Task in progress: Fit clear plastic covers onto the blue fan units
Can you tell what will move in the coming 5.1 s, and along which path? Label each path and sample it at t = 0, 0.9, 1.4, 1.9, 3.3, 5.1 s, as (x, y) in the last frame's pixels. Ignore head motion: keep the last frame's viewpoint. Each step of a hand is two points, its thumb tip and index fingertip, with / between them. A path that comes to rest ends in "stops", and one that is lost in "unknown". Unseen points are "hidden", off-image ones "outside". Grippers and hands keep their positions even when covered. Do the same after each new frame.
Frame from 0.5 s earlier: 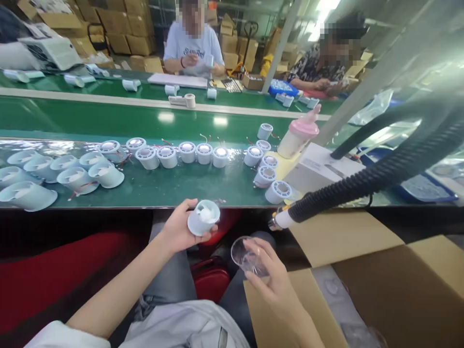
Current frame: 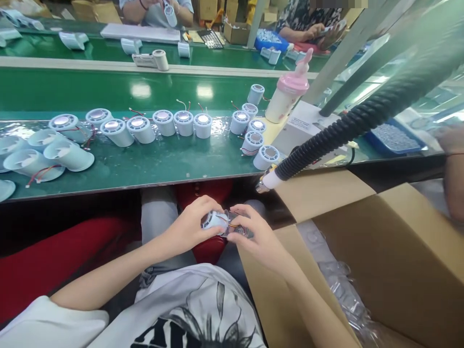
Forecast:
light blue fan unit: (216, 223) (225, 232) (227, 235) (227, 236) (227, 241) hidden
clear plastic cover: (241, 225) (234, 233) (231, 235) (231, 235) (231, 240) hidden
left hand: (224, 229)/(224, 218) (223, 253)/(233, 212) (219, 260)/(235, 215) (219, 260)/(235, 216) (213, 267)/(233, 223) unknown
right hand: (230, 232)/(228, 234) (236, 253)/(236, 228) (237, 253)/(239, 224) (242, 233)/(240, 225) (245, 222)/(237, 237) unknown

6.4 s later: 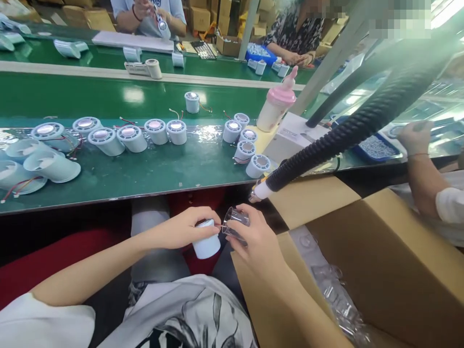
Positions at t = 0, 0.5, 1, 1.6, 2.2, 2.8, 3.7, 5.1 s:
light blue fan unit: (206, 239) (208, 236) (216, 243) (219, 247) (220, 253) (222, 252) (221, 255) hidden
clear plastic cover: (236, 224) (230, 241) (225, 246) (229, 249) (227, 254) (227, 253) (226, 256) hidden
left hand: (222, 230)/(221, 231) (215, 260)/(219, 224) (217, 265)/(230, 224) (217, 270)/(228, 223) (212, 282)/(230, 230) (210, 279)/(231, 232) (210, 280)/(229, 239) unknown
right hand: (233, 231)/(223, 223) (229, 240)/(228, 251) (235, 237)/(239, 252) (235, 266)/(232, 242) (235, 269)/(233, 240) (239, 250)/(235, 238) (238, 231)/(222, 265) (350, 246)/(345, 246)

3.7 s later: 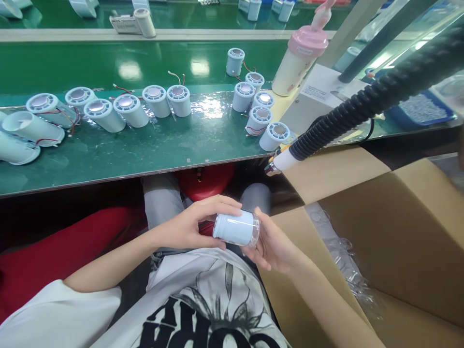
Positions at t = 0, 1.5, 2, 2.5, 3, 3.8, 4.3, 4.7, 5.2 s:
light blue fan unit: (234, 228) hidden (205, 49) stops
light blue fan unit: (179, 101) hidden (176, 95) (209, 158) (222, 207) (230, 216) (231, 223) (232, 225) (233, 227)
clear plastic cover: (240, 229) hidden (206, 52) stops
clear plastic cover: hidden (365, 241) (332, 234) (294, 225) (246, 215) (242, 217) (239, 223) (238, 225) (239, 228)
right hand: (250, 205)/(235, 238) (370, 219)/(363, 219) unknown

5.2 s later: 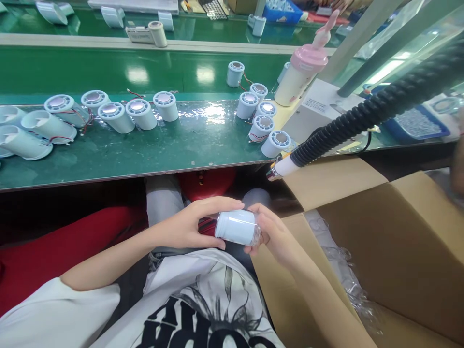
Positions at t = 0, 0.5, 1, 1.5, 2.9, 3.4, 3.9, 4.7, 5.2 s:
light blue fan unit: (236, 227) (252, 196) (256, 188) (245, 220) hidden (222, 58) stops
light blue fan unit: (166, 105) (166, 105) (166, 105) (166, 105) hidden hidden (209, 139) (221, 214) (229, 209)
clear plastic cover: (241, 228) (255, 200) (260, 191) (251, 222) hidden (222, 61) stops
clear plastic cover: hidden hidden hidden hidden hidden hidden (326, 218) (245, 202) (250, 214)
left hand: (225, 249)/(245, 206) (245, 203)/(255, 170) (247, 196)/(257, 172) (238, 238)/(255, 206) unknown
right hand: (254, 212)/(247, 219) (266, 192)/(253, 198) (264, 185)/(250, 189) (266, 202)/(242, 226) unknown

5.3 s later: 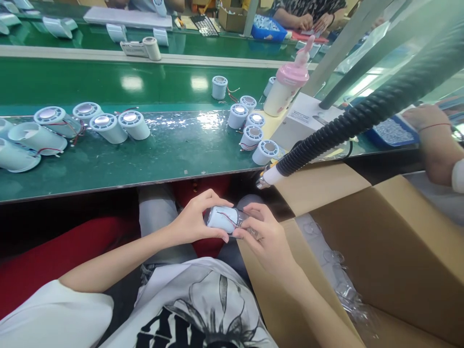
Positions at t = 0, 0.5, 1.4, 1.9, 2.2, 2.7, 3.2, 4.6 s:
light blue fan unit: (223, 219) (233, 230) (235, 237) (234, 238) (235, 237) (234, 236) (233, 236) (237, 242)
clear plastic cover: (243, 224) (243, 231) (242, 238) (241, 239) (240, 238) (239, 237) (238, 237) (240, 244)
left hand: (232, 244)/(233, 208) (230, 250)/(243, 218) (227, 262)/(246, 215) (223, 262)/(244, 217) (224, 261)/(244, 216) (222, 259)/(242, 217) (222, 258)/(242, 219) (222, 273)/(246, 216)
right hand: (236, 227)/(240, 236) (248, 227)/(255, 242) (245, 258)/(247, 224) (248, 251)/(246, 224) (250, 240)/(247, 226) (251, 223)/(242, 230) (249, 212)/(243, 261) (246, 258)/(252, 241)

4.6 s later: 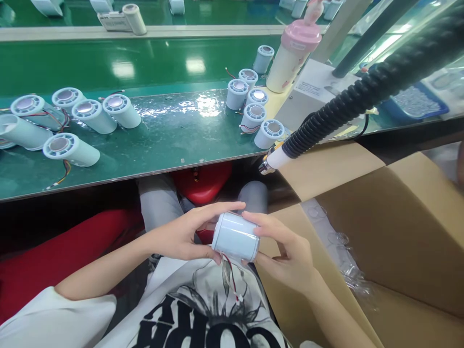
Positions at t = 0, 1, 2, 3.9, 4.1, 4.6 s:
light blue fan unit: (236, 237) (256, 178) (266, 218) (202, 37) stops
light blue fan unit: (121, 110) (121, 110) (121, 110) (201, 189) (215, 219) (221, 202)
clear plastic cover: (239, 238) (259, 181) (270, 220) (203, 42) stops
clear plastic cover: hidden hidden hidden (283, 226) (247, 201) (239, 210)
left hand: (222, 264)/(246, 205) (254, 180)/(251, 170) (231, 249)/(249, 200) (200, 165)/(213, 178) (230, 202)/(232, 208) (231, 209)/(228, 187)
right hand: (247, 248)/(253, 232) (260, 187)/(261, 172) (247, 245)/(257, 220) (275, 227)/(268, 205) (242, 210)/(231, 189) (237, 206)/(236, 213)

